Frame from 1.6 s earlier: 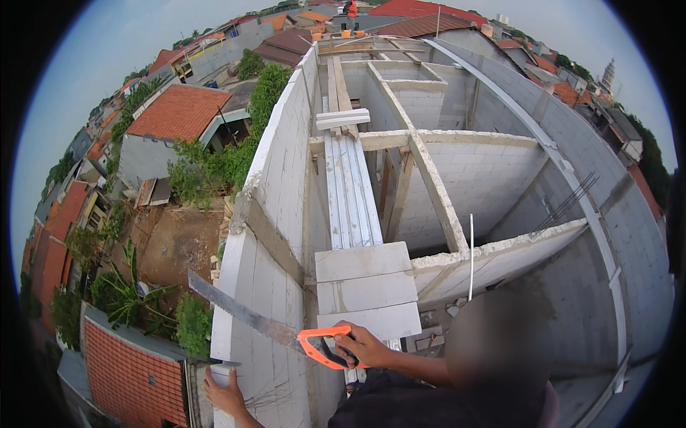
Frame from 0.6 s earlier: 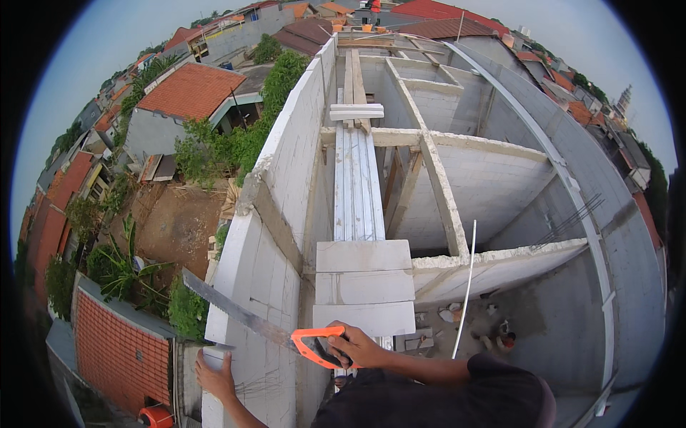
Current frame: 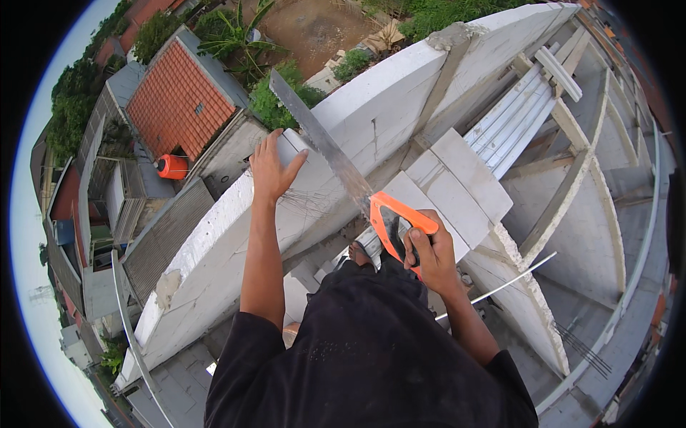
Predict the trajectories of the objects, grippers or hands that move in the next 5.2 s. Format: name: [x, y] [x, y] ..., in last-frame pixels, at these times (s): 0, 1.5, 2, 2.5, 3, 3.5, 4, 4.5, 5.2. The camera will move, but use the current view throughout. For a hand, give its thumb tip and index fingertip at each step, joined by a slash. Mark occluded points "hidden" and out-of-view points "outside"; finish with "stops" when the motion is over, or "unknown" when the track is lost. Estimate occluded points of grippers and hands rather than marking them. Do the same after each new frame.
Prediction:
hand saw with orange handle: [358, 188] [350, 186] [346, 181] [333, 167] [332, 169] [333, 170] [338, 182] [347, 194] [335, 173]
right hand: [413, 227]/[406, 222] [380, 217]/[385, 212] [383, 212]/[388, 213] [370, 203]/[379, 201] [367, 205]/[374, 202] [371, 208]/[377, 205] [372, 222]/[380, 212] [378, 227]/[384, 223] [373, 212]/[377, 208]

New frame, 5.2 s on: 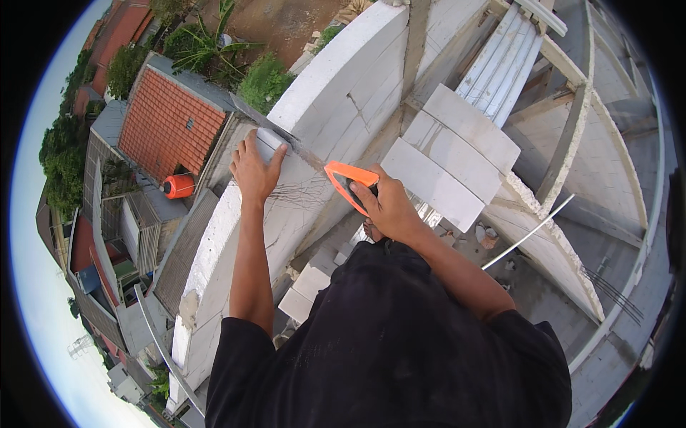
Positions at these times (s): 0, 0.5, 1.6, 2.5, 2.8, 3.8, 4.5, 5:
hand saw with orange handle: [315, 162] [313, 163] [404, 97] [354, 11] [329, 13] [331, 58] [356, 61] [322, 141]
left hand: [286, 146]/[254, 130] [285, 147]/[254, 132] [292, 151]/[265, 131] [300, 162]/[265, 135] [300, 160]/[265, 135] [297, 156]/[263, 133] [298, 152]/[269, 135] [285, 168]/[249, 145]
right hand: [362, 193]/[368, 187] [357, 192]/[364, 189] [490, 178]/[476, 178] [389, 60]/[399, 59] [356, 54]/[374, 55] [371, 116]/[392, 106] [400, 139]/[414, 127] [371, 225]/[379, 191]

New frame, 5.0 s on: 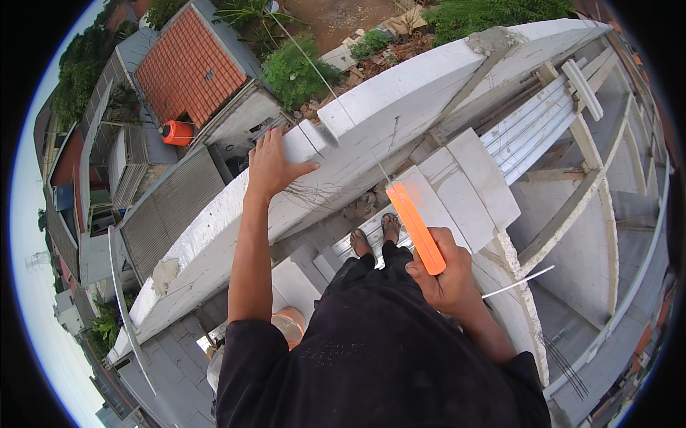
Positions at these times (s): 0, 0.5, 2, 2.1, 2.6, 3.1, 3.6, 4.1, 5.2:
hand saw with orange handle: [379, 166] [348, 200] [337, 190] [358, 221] [356, 217] [336, 181] [338, 187] [349, 201] [344, 185]
right hand: [403, 265]/[416, 234] [373, 283]/[385, 261] [357, 265]/[372, 250] [373, 285]/[387, 268] [368, 279]/[382, 264] [351, 249]/[367, 237] [353, 255]/[368, 241] [360, 265]/[375, 249] [370, 234]/[374, 226]

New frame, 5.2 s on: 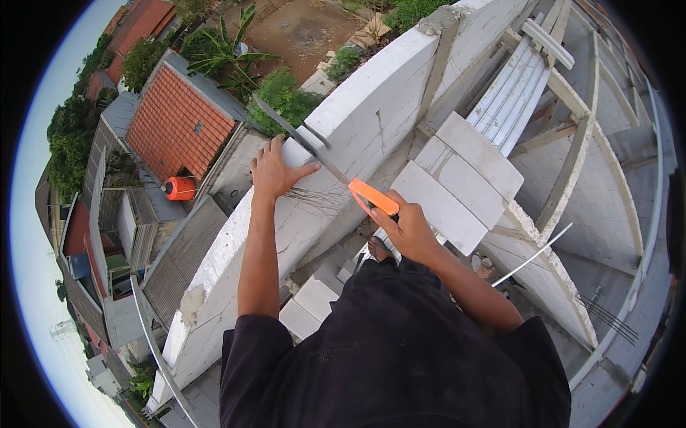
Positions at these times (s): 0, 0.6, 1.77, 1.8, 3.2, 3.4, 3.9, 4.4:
hand saw with orange handle: [340, 175] [482, 147] [370, 185] [369, 182] [342, 178] [355, 189] [361, 187] [362, 203]
thin slice of white concrete block: [310, 138] [346, 166] hidden hidden hidden hidden hidden hidden
left hand: [315, 169]/[280, 139] [356, 179]/[332, 141] [264, 95]/[305, 119] [264, 95]/[305, 119] [247, 100]/[287, 115] [251, 101]/[294, 121] [252, 103]/[291, 124] [243, 112]/[286, 125]
right hand: [374, 213]/[377, 208] [510, 234]/[503, 233] [416, 238]/[411, 235] [412, 238]/[408, 232] [362, 236]/[374, 225] [380, 238]/[388, 231] [396, 233]/[399, 227] [393, 259]/[399, 246]

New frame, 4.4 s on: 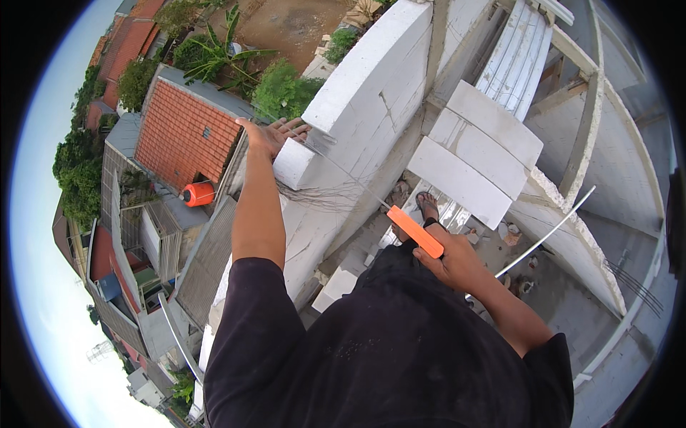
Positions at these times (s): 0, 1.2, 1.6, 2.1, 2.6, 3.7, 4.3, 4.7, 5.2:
hand saw with orange handle: [375, 198] [474, 160] [470, 169] [361, 186] [354, 176] [375, 187] [356, 171] [364, 186] [353, 168]
left hand: [237, 118]/[286, 122] [324, 142]/[299, 136] [352, 172]/[336, 151] [274, 125]/[279, 140] [306, 158]/[293, 157] [304, 160]/[289, 162] [300, 161]/[286, 162] stops
right hand: [416, 255]/[421, 239] [483, 248]/[489, 228] [483, 250]/[486, 242] [402, 244]/[410, 231] [387, 225]/[398, 211] [412, 230]/[418, 223] [395, 208]/[401, 203] [398, 218]/[404, 212] [393, 220]/[398, 202]

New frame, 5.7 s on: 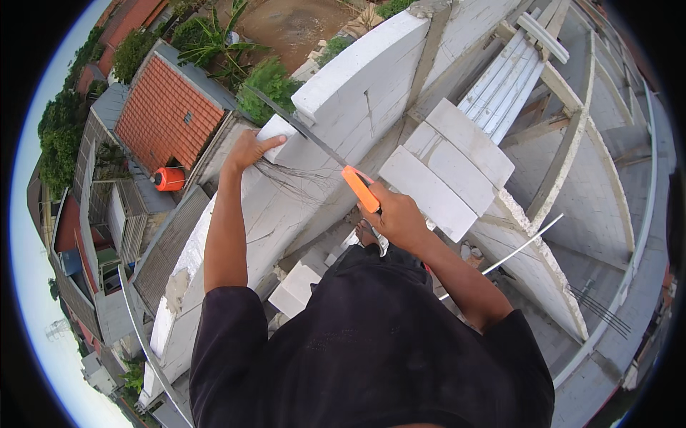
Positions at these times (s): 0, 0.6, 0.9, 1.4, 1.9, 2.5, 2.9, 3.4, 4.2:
hand saw with orange handle: [338, 159] [431, 156] [458, 191] [374, 157] [351, 156] [342, 143] [353, 153] [341, 157] [359, 164]
left hand: [287, 138]/[268, 140] [316, 123]/[298, 115] [339, 168]/[325, 143] [320, 154]/[304, 142] [294, 150]/[263, 123] stops
right hand: [364, 209]/[375, 200] [473, 250]/[475, 244] [467, 277]/[466, 271] [401, 229]/[404, 214] [380, 194]/[383, 186] [377, 180]/[378, 171] [381, 201]/[385, 189] [365, 209]/[375, 196] [407, 189]/[403, 194]

